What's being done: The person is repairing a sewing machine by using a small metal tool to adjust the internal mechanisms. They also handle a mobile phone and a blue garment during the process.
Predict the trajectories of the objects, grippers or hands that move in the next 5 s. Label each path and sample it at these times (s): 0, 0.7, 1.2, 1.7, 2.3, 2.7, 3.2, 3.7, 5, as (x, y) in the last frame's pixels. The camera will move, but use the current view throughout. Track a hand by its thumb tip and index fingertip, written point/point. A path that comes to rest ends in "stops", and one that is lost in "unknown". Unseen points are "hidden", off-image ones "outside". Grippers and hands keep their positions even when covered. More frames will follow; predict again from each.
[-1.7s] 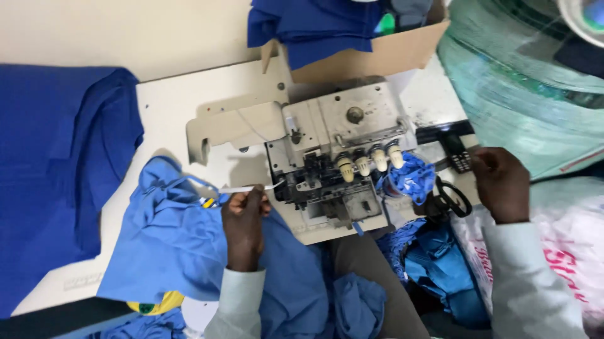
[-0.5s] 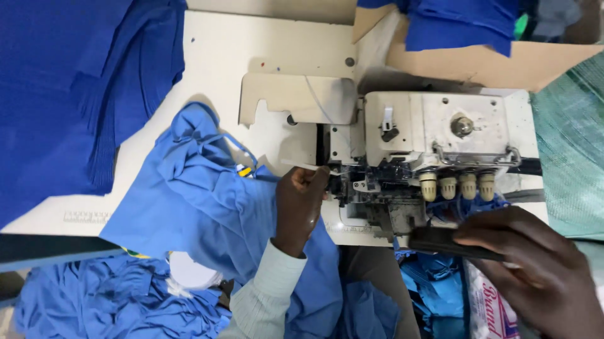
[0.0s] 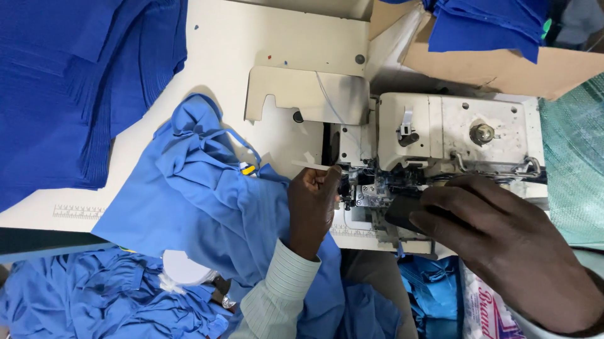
black keypad mobile phone: (427, 217) (424, 207) (426, 201) (430, 191) (428, 187) (417, 177) (395, 145) (380, 137) (374, 143)
right hand: (440, 238)/(415, 212) (438, 227)/(417, 206) (441, 220)/(417, 197) (452, 207)/(422, 191) (463, 202)/(419, 181) (430, 193)/(405, 172) (399, 145)/(381, 139) (380, 140)/(368, 133) (373, 142)/(359, 141)

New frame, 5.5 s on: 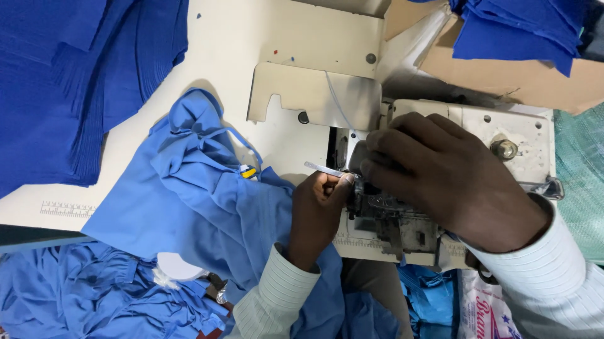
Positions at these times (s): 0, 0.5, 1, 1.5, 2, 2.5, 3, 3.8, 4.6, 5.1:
black keypad mobile phone: (379, 160) (393, 156) (386, 162) (378, 163) (377, 161) (378, 160) (376, 158) (376, 158) (379, 159) (416, 170)
right hand: (378, 170)/(368, 163) (392, 169)/(385, 161) (391, 184)/(387, 174) (386, 182)/(376, 171) (383, 174)/(378, 168) (383, 177)/(365, 163) (388, 176)/(362, 158) (388, 177)/(365, 160) (395, 171)/(368, 160) (427, 173)/(407, 165)

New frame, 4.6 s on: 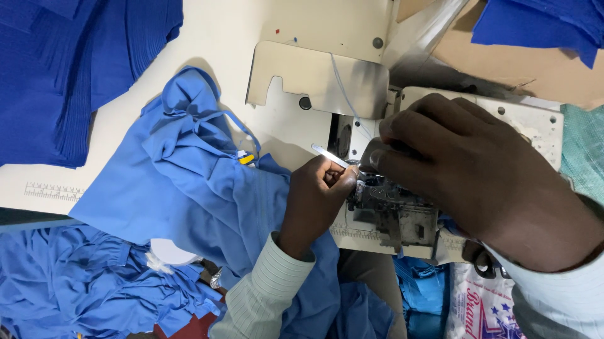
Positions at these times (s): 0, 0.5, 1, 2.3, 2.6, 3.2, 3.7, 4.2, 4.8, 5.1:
metal tweezers: (341, 162) (336, 165) (303, 194) (323, 181) (325, 184) (332, 182) (263, 230) (262, 312) (282, 314) (278, 305)
black keypad mobile phone: (389, 151) (429, 163) (454, 287) (476, 263) (489, 273) outside outside outside outside outside
left hand: (355, 169)/(343, 186) (350, 172)/(342, 190) (324, 198)/(322, 212) (331, 187)/(338, 176) (334, 188)/(342, 177) (340, 190)/(348, 178) (279, 237)/(283, 225) (284, 315)/(287, 304) (302, 322)/(304, 315) (295, 315)/(298, 314)
right hand: (405, 164)/(377, 151) (440, 167)/(420, 158) (442, 270)/(443, 269) (501, 242)/(493, 227) (515, 244)/(504, 233) outside/(478, 326) (349, 318)/outside (323, 337)/outside outside outside

